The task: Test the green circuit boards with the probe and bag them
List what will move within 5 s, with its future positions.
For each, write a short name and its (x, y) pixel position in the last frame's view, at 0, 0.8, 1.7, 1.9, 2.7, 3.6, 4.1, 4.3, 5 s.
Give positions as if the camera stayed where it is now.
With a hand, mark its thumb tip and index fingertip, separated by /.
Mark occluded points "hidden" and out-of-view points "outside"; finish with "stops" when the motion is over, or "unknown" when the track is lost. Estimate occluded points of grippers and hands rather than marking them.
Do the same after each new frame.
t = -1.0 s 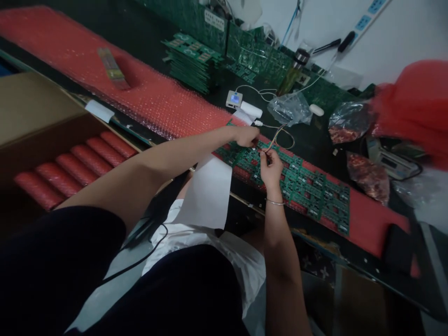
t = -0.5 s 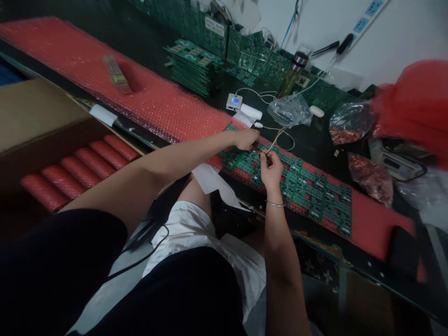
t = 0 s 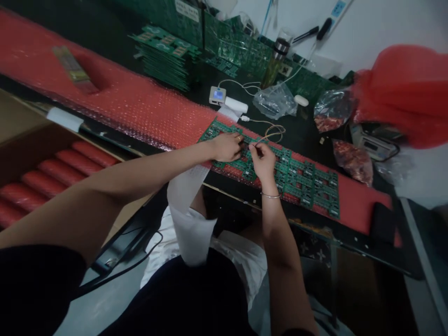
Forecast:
white probe cable: (267, 135) (264, 126) (264, 126) (265, 127) (265, 127) (267, 128) (265, 127) (264, 141) (262, 140)
white paper strip: (186, 196) (163, 199) (189, 198) (189, 198) (168, 189) (172, 179) (172, 179) (172, 179) (155, 209)
left hand: (240, 154)/(243, 149) (197, 179)/(206, 164) (196, 184)/(198, 184) (197, 185)/(200, 181) (197, 165)/(198, 168) (230, 135)/(229, 138) (227, 142)/(233, 141) (215, 150)/(219, 150) (196, 183)/(197, 178)
right hand: (252, 144)/(252, 148) (235, 122)/(237, 127) (235, 124)/(236, 128) (235, 124)/(236, 128) (236, 124)/(237, 128) (239, 124)/(239, 129) (237, 126)/(238, 133) (227, 145)/(229, 151) (222, 149)/(223, 153)

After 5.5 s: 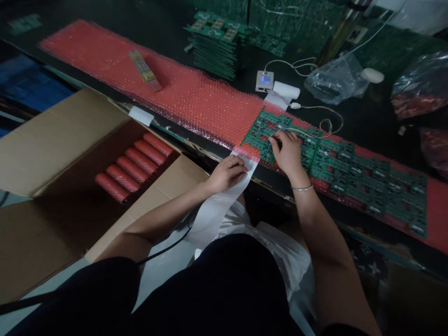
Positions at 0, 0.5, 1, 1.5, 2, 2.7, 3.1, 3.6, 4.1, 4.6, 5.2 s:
white probe cable: (322, 129) (321, 128) (320, 128) (320, 128) (318, 116) (310, 109) (309, 109) (308, 109) (310, 109) stops
white paper strip: (221, 201) (221, 206) (232, 188) (232, 188) (232, 188) (246, 168) (245, 171) (246, 169) (229, 153) stops
left hand: (246, 174)/(247, 174) (247, 168)/(247, 171) (262, 150)/(264, 154) (263, 149)/(265, 152) (263, 162)/(266, 159) (250, 177)/(252, 172) (250, 176)/(251, 176) (249, 170)/(250, 173) (260, 114)/(262, 118) (260, 120)/(259, 124) (263, 121)/(265, 125)
right hand: (271, 137)/(271, 142) (270, 137)/(270, 142) (273, 139)/(270, 140) (270, 137)/(270, 142) (270, 126)/(271, 128) (262, 131)/(259, 131) (262, 130)/(260, 130) (262, 131)/(259, 130) (267, 130)/(263, 129) (279, 128)/(279, 128) (283, 129)/(282, 129)

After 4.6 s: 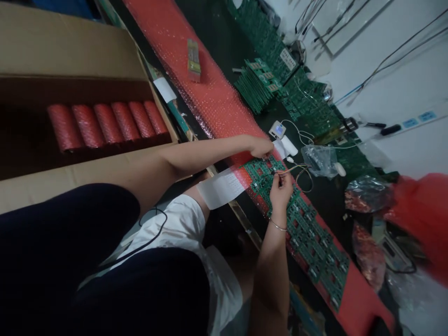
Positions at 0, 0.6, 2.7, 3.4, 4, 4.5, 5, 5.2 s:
black smartphone: (380, 328) (380, 328) (380, 328) outside outside outside outside outside
red bubble wrap sheet: (234, 126) (234, 126) (234, 126) (234, 126) (290, 165) (302, 178) (284, 165) (293, 175)
green circuit board: (333, 277) (333, 277) (333, 277) (333, 277) (333, 277) (333, 277) (340, 277) (336, 268)
left hand: (263, 158)/(261, 161) (265, 160)/(264, 164) (321, 267)/(320, 260) (359, 322)/(354, 305) (373, 323)/(367, 320) (387, 304)/(382, 306) (358, 296)/(352, 273) (325, 281)/(337, 254)
right hand: (276, 174)/(275, 173) (278, 176)/(277, 175) (374, 300)/(369, 299) (363, 325)/outside outside (368, 334)/outside outside outside

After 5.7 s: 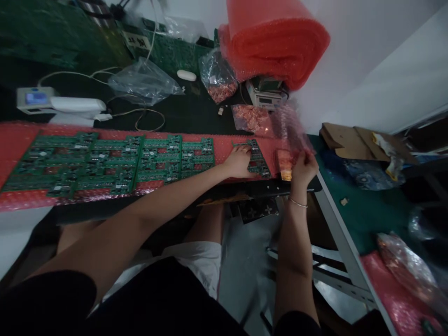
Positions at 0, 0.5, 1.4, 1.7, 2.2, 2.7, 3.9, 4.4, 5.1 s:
red bubble wrap sheet: (15, 149) (26, 141) outside outside outside outside outside outside outside
green circuit board: (252, 160) (262, 155) (258, 156) (258, 156) (261, 157) (262, 153) hidden hidden hidden
green circuit board: (197, 157) (197, 157) (197, 157) (197, 157) (200, 164) (235, 158) (232, 155) (229, 151) hidden
green circuit board: (159, 161) (159, 161) (159, 161) (159, 161) (159, 161) (159, 161) (159, 161) (187, 162) (191, 161)
left hand: (255, 176)/(252, 152) (265, 170)/(265, 148) (247, 158)/(243, 146) (247, 159)/(246, 158) (197, 165)/(201, 159) (232, 159)/(234, 155) unknown
right hand: (303, 151)/(299, 149) (301, 156)/(297, 156) (264, 164)/(261, 164) (266, 157)/(269, 149) (260, 161)/(267, 151) (262, 159)/(267, 147) (235, 161)/(239, 145) (229, 157)/(229, 141) (185, 164)/(183, 134)

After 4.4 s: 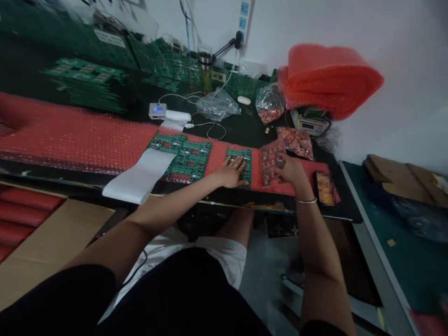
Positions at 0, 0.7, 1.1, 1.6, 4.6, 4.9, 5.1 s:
red bubble wrap sheet: (127, 145) (127, 144) (130, 147) (122, 150) hidden (165, 156) (149, 149)
left hand: (246, 183)/(245, 163) (230, 159)/(232, 152) (236, 179)/(236, 169) (195, 167)/(202, 160) outside (124, 102)/(137, 103) (219, 165)/(222, 151)
right hand: (276, 168)/(276, 154) (242, 167)/(244, 144) (251, 167)/(260, 158) (246, 167)/(250, 153) unknown

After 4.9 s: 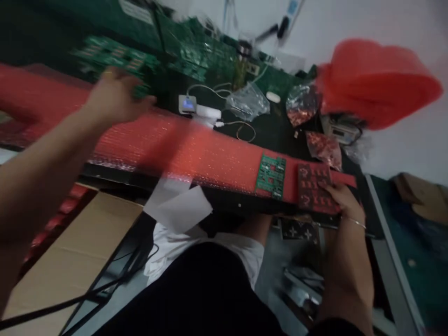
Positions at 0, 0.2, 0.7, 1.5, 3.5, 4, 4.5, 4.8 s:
red bubble wrap sheet: (196, 154) (190, 151) (210, 156) (195, 153) (178, 153) stops
green circuit board: (271, 175) (271, 175) (281, 179) (286, 176) hidden hidden hidden hidden
bunch of green circuit boards: (115, 56) (115, 56) (115, 56) (115, 56) (130, 67) (111, 51) (206, 155) (229, 171)
left hand: (172, 101)/(179, 99) (258, 173)/(259, 158) (285, 199)/(289, 175) (255, 178)/(256, 163) (124, 90)/(129, 68) (124, 63)/(112, 50) (184, 114)/(203, 130) (218, 145)/(229, 153)
right hand: (317, 183)/(317, 185) (319, 182)/(320, 183) (314, 177)/(324, 176) (273, 176)/(280, 162) unknown

